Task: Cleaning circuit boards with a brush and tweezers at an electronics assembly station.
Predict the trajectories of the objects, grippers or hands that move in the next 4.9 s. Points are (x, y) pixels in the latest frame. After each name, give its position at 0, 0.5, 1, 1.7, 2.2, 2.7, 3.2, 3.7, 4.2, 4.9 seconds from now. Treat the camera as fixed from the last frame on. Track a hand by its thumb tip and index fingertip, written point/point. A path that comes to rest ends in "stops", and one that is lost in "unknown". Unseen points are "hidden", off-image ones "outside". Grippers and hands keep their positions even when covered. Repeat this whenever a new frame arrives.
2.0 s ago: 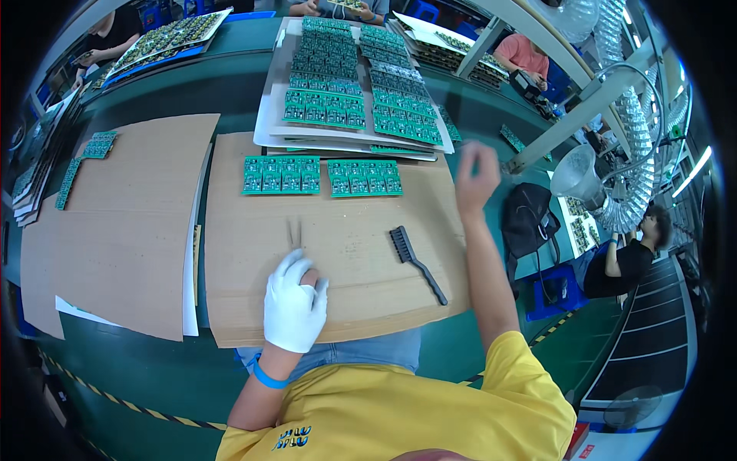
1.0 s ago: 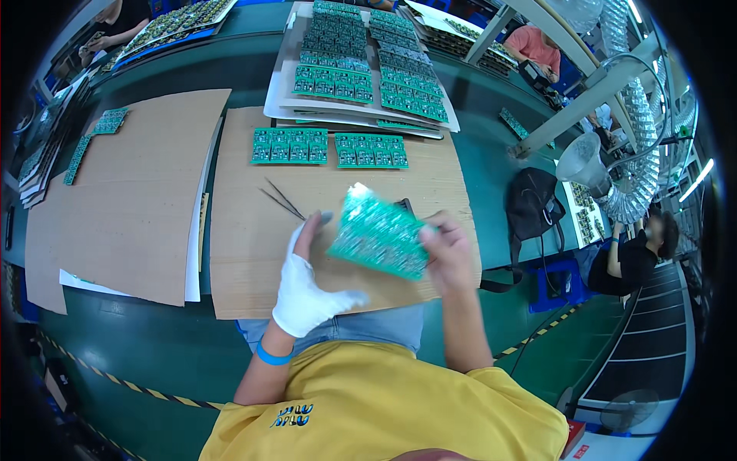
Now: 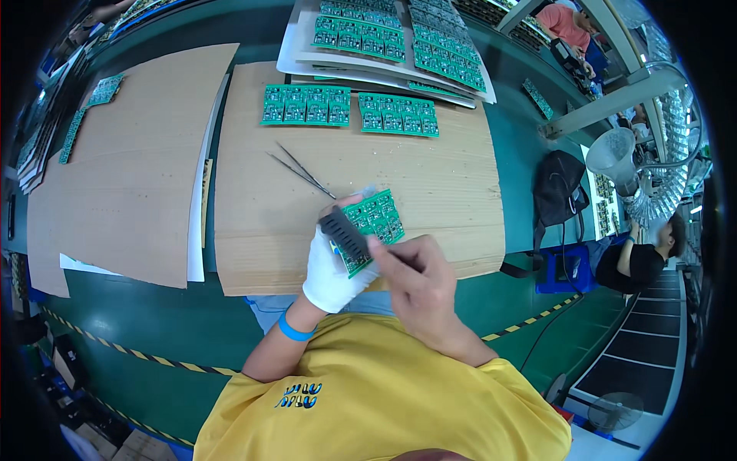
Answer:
metal tweezers: (305, 173) (305, 173) (305, 173) (305, 173) (305, 173) (305, 173) (294, 172) (379, 173) (374, 247) (368, 252)
black brush: (366, 250) (375, 264) (457, 202) (477, 187) stops
green circuit board panel: (366, 228) (364, 224) (364, 230) (375, 197) (380, 190) (378, 193) (347, 227) (352, 244) (351, 239) (355, 238)
left hand: (391, 254)/(360, 196) (391, 248)/(355, 194) (391, 262)/(358, 195) (372, 226)/(359, 188) (368, 217)/(365, 180) (365, 213)/(362, 180) (305, 217)/(330, 196) (312, 227)/(346, 208) (320, 228)/(348, 216) (332, 228)/(352, 225)
right hand: (394, 257)/(378, 236) (419, 248)/(399, 228) (468, 217)/(465, 203) (412, 223)/(410, 201) (426, 204)/(416, 192) (423, 209)/(414, 193) (334, 174)/(336, 162) (400, 173)/(396, 166) (400, 249)/(397, 243) (402, 263)/(392, 250)

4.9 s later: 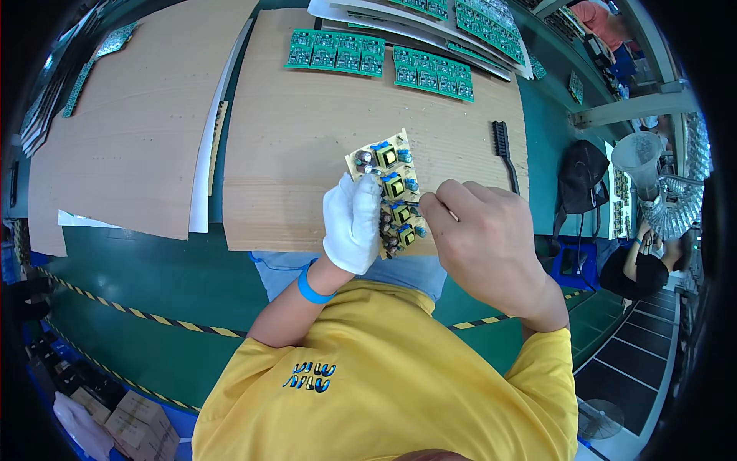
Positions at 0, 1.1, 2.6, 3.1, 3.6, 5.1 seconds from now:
metal tweezers: (415, 203) (468, 168) (461, 164) stops
black brush: (506, 158) (506, 158) (506, 158) (506, 158) (506, 158) (421, 199)
green circuit board panel: (389, 192) (383, 195) (321, 107) (327, 102) stops
green circuit board panel: (537, 67) (537, 67) (537, 67) (529, 63) (547, 117) (392, 191)
left hand: (368, 175)/(387, 177) (330, 159)/(385, 154) (358, 167)/(372, 154) (388, 144)/(388, 122) (453, 200)/(434, 138) (425, 203)/(407, 155)
right hand: (444, 224)/(435, 207) (481, 180)/(484, 170) (384, 121)/(369, 82) (530, 60)/(540, 65) (572, 147)/(575, 138) (453, 214)/(448, 190)

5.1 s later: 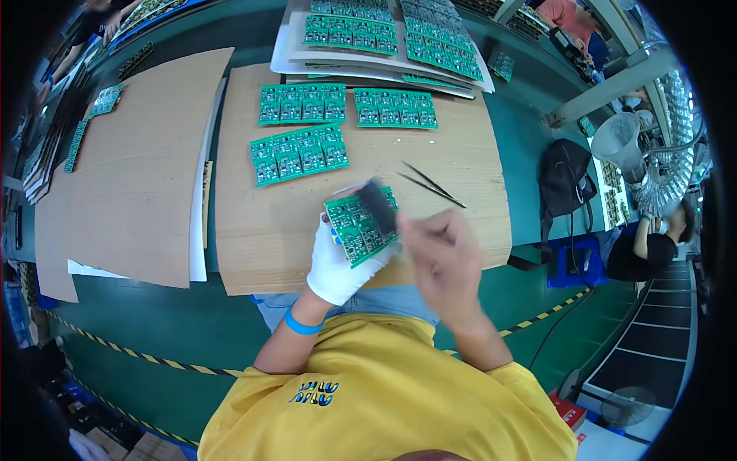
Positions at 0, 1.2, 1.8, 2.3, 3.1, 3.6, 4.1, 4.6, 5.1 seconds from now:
black brush: (397, 225) (484, 166) (491, 170) stops
green circuit board panel: (362, 224) (380, 218) (467, 180) (471, 169) (450, 160) (451, 165) (446, 169) (432, 99) (354, 17)
left hand: (383, 233)/(369, 189) (409, 260)/(377, 181) (434, 103)/(403, 33) (394, 31)/outside (397, 18)/outside (384, 19)/outside (354, 13)/outside (307, 44)/(319, 17) (275, 107)/(281, 77)
right hand: (410, 239)/(397, 220) (503, 180)/(507, 159) (460, 219)/(521, 165) (464, 209)/(529, 157) (497, 168)/(453, 162) (500, 171)/(456, 163) (494, 178)/(452, 167) (479, 145)/(471, 107) (381, 35)/(382, 2)

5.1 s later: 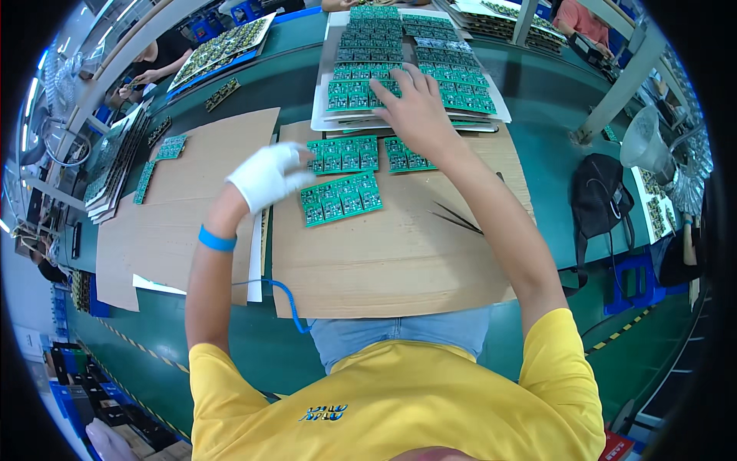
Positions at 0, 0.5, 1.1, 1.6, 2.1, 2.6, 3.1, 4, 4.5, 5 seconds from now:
green circuit board panel: (341, 199) (341, 199) (344, 202) (358, 213) (360, 213) (360, 213) (360, 213) (463, 112) (466, 101) hidden
green circuit board panel: (362, 95) (367, 100) (367, 100) (332, 140) (332, 148) (342, 119) (373, 94) stops
left hand: (307, 178)/(310, 154) (315, 249)/(316, 214) (324, 252)/(311, 206) (355, 246)/(330, 202) (330, 199)/(297, 173) (326, 141)/(294, 111) (353, 107)/(331, 95) (328, 158)/(315, 142) (355, 123)/(328, 65) (344, 108)/(333, 57)
right hand: (380, 111)/(375, 82) (445, 106)/(447, 78) (445, 85)/(452, 58) (362, 214)/(363, 170) (363, 197)/(367, 158) (378, 148)/(386, 124) (414, 113)/(426, 100) (473, 135)/(463, 105) (456, 97)/(455, 69) (352, 27)/(361, 14)

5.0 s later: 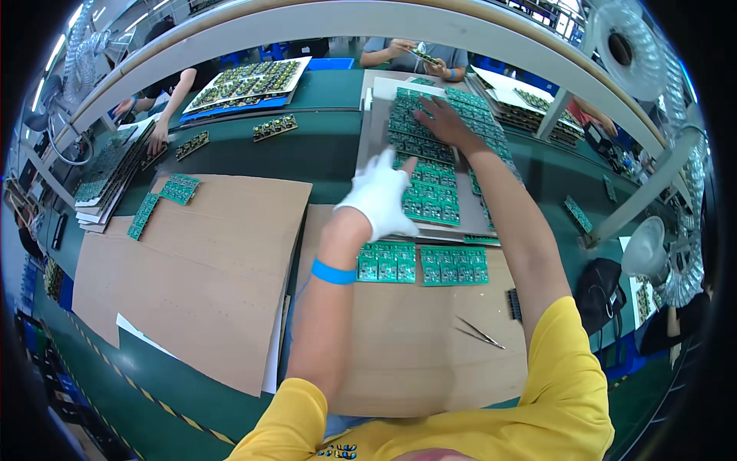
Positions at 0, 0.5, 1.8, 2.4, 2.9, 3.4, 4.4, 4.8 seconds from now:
black brush: (515, 307) (515, 307) (515, 307) (515, 307) (515, 307) (515, 307) (432, 383) (434, 373)
green circuit board panel: (431, 209) (431, 209) (411, 201) (414, 174) (418, 181) stops
green circuit board panel: (577, 213) (577, 213) (577, 213) (577, 213) (536, 206) (541, 229) (406, 355) (403, 358)
left hand: (413, 229)/(408, 162) (411, 217)/(404, 162) (401, 225)/(394, 162) (393, 209)/(379, 161) (404, 189)/(380, 156) (530, 291)/(539, 207) (450, 403)/(426, 357) (436, 394)/(412, 357)
right hand: (416, 114)/(422, 99) (394, 106)/(401, 95) (409, 215)/(414, 165) (419, 186)/(420, 148) (536, 213)/(547, 202) (565, 274)/(605, 238) (451, 399)/(449, 384) (458, 390)/(438, 378)

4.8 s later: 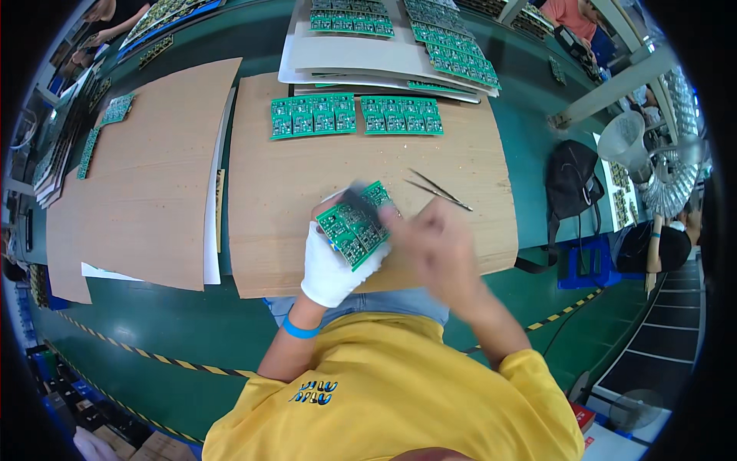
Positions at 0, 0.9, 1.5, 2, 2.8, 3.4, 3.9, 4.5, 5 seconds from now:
black brush: (382, 219) (492, 167) (479, 186) (479, 186) (479, 186) (479, 186) (479, 186) (479, 186) hidden
green circuit board panel: (357, 225) (349, 231) (354, 229) (362, 187) (367, 216) (351, 54) (351, 42) (340, 30) (352, 22)
left hand: (388, 246)/(349, 191) (371, 273)/(336, 199) (371, 269)/(334, 196) (362, 228)/(349, 196) (348, 232)/(341, 202) (347, 247)/(340, 217) (249, 69)/(238, 77) (288, 52)/(284, 57) (290, 51)/(282, 62)
right hand: (415, 238)/(381, 212) (487, 177)/(491, 164) (381, 251)/(414, 178) (407, 218)/(405, 210) (444, 186)/(397, 192) (376, 76)/(368, 48) (372, 63)/(370, 27) (347, 40)/(346, 12) (381, 129)/(379, 95)

